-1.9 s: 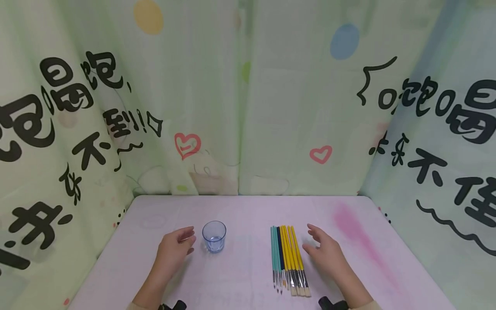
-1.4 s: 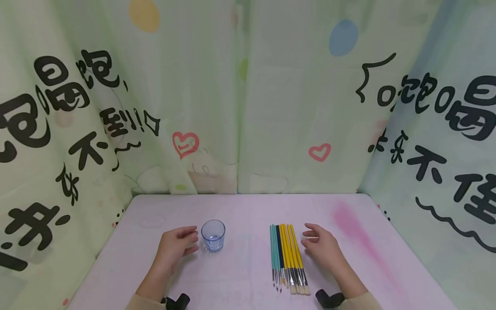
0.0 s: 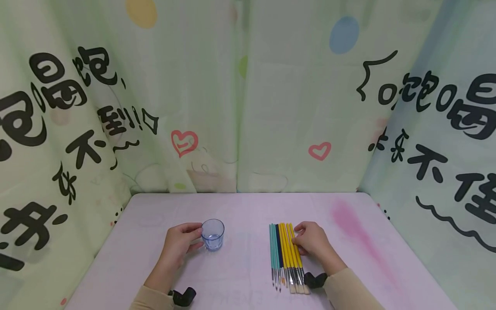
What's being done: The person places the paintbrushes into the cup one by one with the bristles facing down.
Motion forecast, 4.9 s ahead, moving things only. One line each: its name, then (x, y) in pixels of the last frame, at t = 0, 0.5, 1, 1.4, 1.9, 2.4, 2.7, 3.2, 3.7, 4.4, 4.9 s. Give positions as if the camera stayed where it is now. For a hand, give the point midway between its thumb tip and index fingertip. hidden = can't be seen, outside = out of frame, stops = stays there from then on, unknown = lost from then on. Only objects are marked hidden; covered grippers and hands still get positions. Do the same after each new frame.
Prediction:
yellow flat paintbrush: (298, 257) (300, 258) (300, 254) (294, 247) (274, 229) (251, 217) (238, 210) (219, 202) (207, 213) stops
right hand: (299, 234) (301, 236) (300, 230) (294, 217) (278, 204) (258, 193) (245, 188) (230, 183) (214, 195) (213, 200) (219, 200)

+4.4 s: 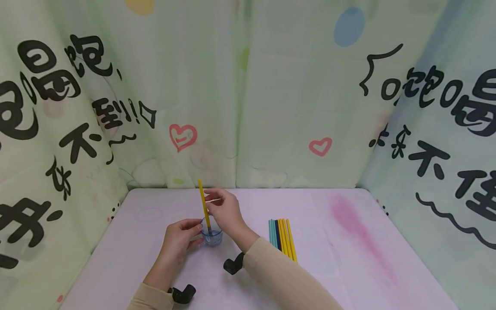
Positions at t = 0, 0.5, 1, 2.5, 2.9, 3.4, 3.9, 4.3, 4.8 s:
right hand: (212, 196) (219, 197) (233, 195) (294, 213) (299, 222) (295, 230) (296, 232) (297, 230) (297, 222)

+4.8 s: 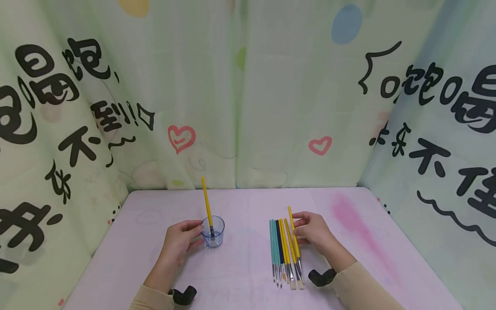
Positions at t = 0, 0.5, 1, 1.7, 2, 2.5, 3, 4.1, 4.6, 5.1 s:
yellow flat paintbrush: (296, 246) (288, 234) (275, 221) (251, 208) (241, 200) (227, 193) (218, 206) (207, 210) stops
right hand: (297, 222) (293, 207) (283, 198) (261, 186) (251, 180) (237, 179) (226, 189) (223, 198) (236, 201) (254, 206)

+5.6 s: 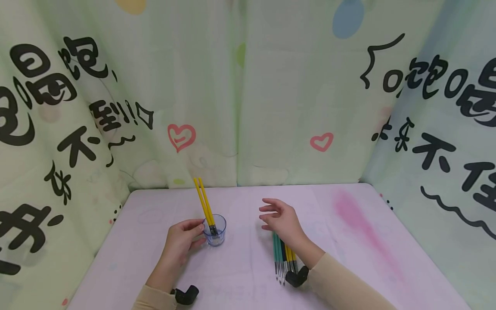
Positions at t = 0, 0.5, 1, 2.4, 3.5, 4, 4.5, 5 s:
yellow flat paintbrush: hidden (293, 251) (293, 251) (294, 251) (294, 245) (288, 234) (281, 223) (270, 214)
right hand: (268, 206) (284, 210) (296, 220) (296, 229) (294, 221) (290, 212) (286, 204) (278, 193)

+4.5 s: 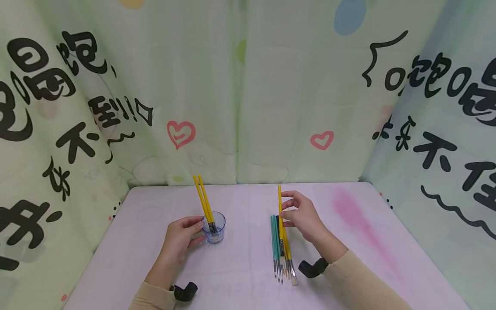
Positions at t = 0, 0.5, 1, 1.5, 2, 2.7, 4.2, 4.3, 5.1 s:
yellow flat paintbrush: (281, 221) (270, 213) (254, 203) (239, 195) (226, 195) (218, 205) (210, 205) stops
right hand: (286, 202) (277, 191) (263, 183) (250, 177) (235, 180) (226, 190) (242, 201) (245, 202) (265, 208)

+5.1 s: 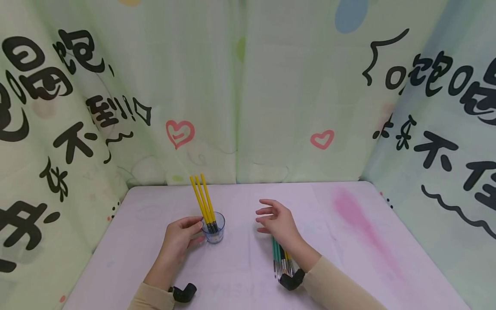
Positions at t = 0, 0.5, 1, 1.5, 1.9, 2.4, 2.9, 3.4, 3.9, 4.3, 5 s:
yellow flat paintbrush: hidden (288, 250) (288, 250) (288, 250) (288, 249) (291, 249) (291, 245) (284, 235) (273, 228) (265, 220) (246, 202)
right hand: (264, 207) (279, 210) (291, 219) (291, 227) (290, 228) (292, 228) (292, 224) (289, 213) (281, 206) (274, 199) (257, 186)

